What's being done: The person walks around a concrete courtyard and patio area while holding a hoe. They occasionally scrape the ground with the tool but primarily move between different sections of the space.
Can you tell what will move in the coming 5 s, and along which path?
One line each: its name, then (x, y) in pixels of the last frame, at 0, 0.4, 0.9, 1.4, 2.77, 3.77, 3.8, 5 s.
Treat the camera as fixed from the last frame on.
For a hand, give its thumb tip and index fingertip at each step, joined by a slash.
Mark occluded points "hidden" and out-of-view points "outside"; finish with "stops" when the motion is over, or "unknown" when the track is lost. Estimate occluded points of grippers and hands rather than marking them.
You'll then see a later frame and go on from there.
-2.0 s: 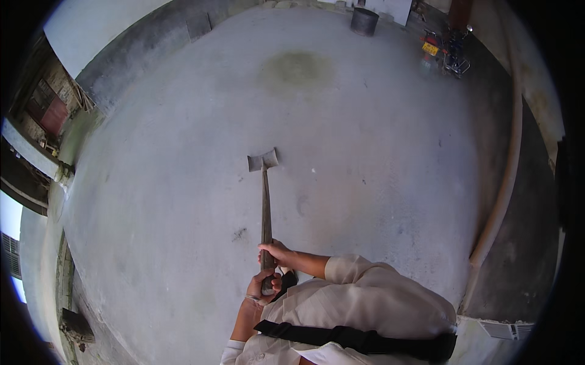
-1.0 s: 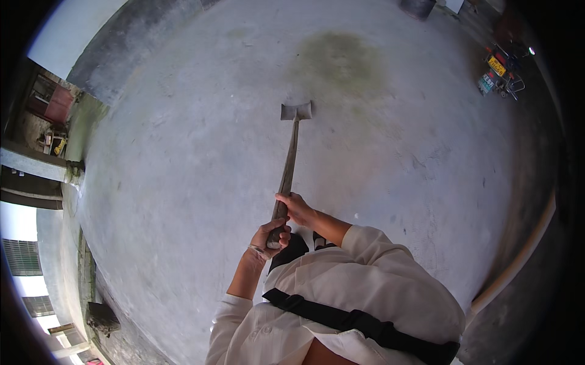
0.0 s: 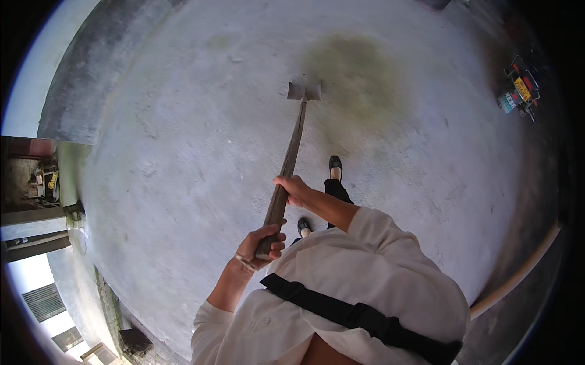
long wooden-handled shovel: (292, 151) (303, 116) (307, 79) (293, 23) outside outside outside outside
left hand: (276, 227)/(287, 224) (280, 203)/(292, 200) (277, 179)/(282, 178) (263, 44)/(271, 48) outside outside outside outside
right hand: (277, 179)/(279, 183) (284, 145)/(286, 147) (282, 123)/(285, 125) (276, 49)/(280, 54) outside outside outside outside

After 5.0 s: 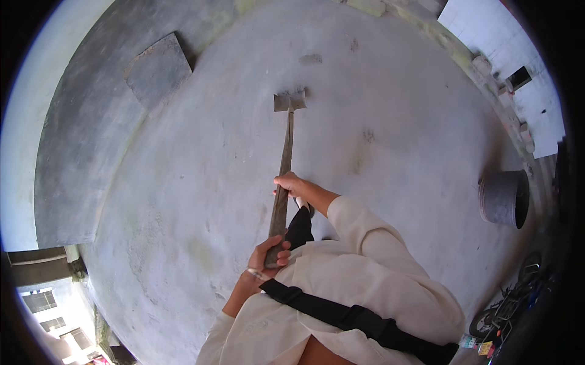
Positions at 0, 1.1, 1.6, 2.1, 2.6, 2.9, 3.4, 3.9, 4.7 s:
long wooden-handled shovel: (287, 155) (293, 71) (300, 56) (301, 57) (306, 56) (306, 57) (300, 45) (276, 61) (263, 121)
left hand: (279, 239)/(286, 234) (275, 119)/(279, 123) (281, 96)/(288, 100) (284, 94)/(287, 99) (289, 94)/(293, 99) (292, 93)/(296, 100) (294, 69)/(294, 75) (317, 70)/(318, 77) (329, 147)/(330, 155)
right hand: (274, 181)/(277, 182) (284, 100)/(286, 104) (286, 88)/(289, 92) (287, 89)/(291, 95) (291, 89)/(294, 94) (290, 94)/(294, 100) (290, 75)/(293, 78) (284, 91)/(290, 93) (283, 152)/(284, 153)

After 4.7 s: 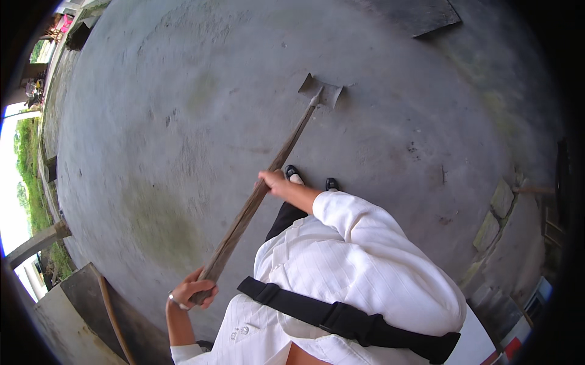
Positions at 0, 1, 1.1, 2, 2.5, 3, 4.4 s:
long wooden-handled shovel: (282, 156) (304, 193) (304, 185) (250, 168) (177, 133) (140, 82) (117, 43)
left hand: (212, 284)/(216, 275) (274, 337)/(270, 320) (273, 332)/(270, 316) (206, 287)/(211, 272) (177, 243)/(190, 230) (143, 112)/(149, 112) (104, 66)/(109, 68)
right hand: (260, 177)/(262, 175) (284, 221)/(290, 218) (283, 216)/(287, 215) (254, 186)/(256, 186) (197, 157)/(202, 156) (157, 101)/(160, 102) (123, 61)/(125, 63)

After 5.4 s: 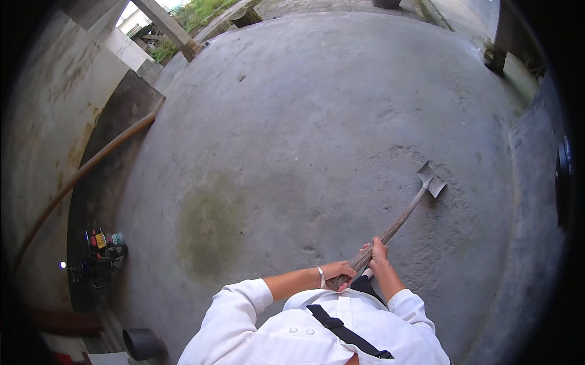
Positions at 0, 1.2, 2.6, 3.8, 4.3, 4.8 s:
long wooden-handled shovel: (397, 224) (399, 229) (401, 218) (421, 79) (419, 70) (409, 57)
left hand: (352, 274)/(351, 272) (337, 287)/(338, 279) (339, 286)/(339, 278) (420, 94)/(420, 97) (410, 80)/(410, 85) (387, 50)/(388, 58)
right hand: (370, 239)/(368, 242) (360, 242)/(360, 244) (364, 236)/(368, 238) (416, 94)/(415, 99) (404, 87)/(403, 91) (386, 72)/(386, 77)

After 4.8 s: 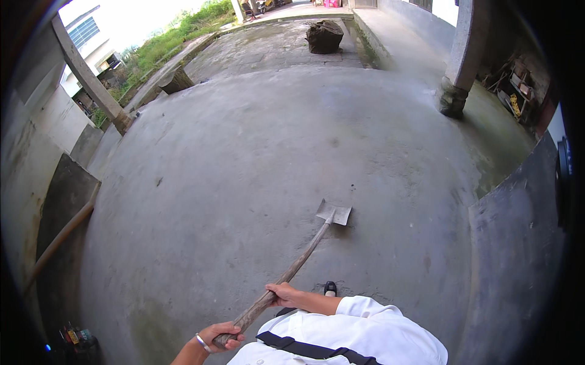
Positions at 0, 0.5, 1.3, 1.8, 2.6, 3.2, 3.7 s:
long wooden-handled shovel: (302, 259) (291, 193) (286, 120) (303, 92) (303, 61) (300, 53) (303, 43)
left hand: (237, 328)/(243, 327) (260, 244)/(261, 250) (272, 142)/(272, 146) (293, 106)/(295, 111) (297, 65)/(298, 67) (298, 56)/(298, 57) (297, 43)/(298, 44)
right hand: (265, 285)/(266, 290) (273, 222)/(275, 227) (275, 144)/(275, 148) (292, 112)/(293, 116) (298, 70)/(299, 74) (298, 62)/(304, 67) (297, 53)/(298, 55)

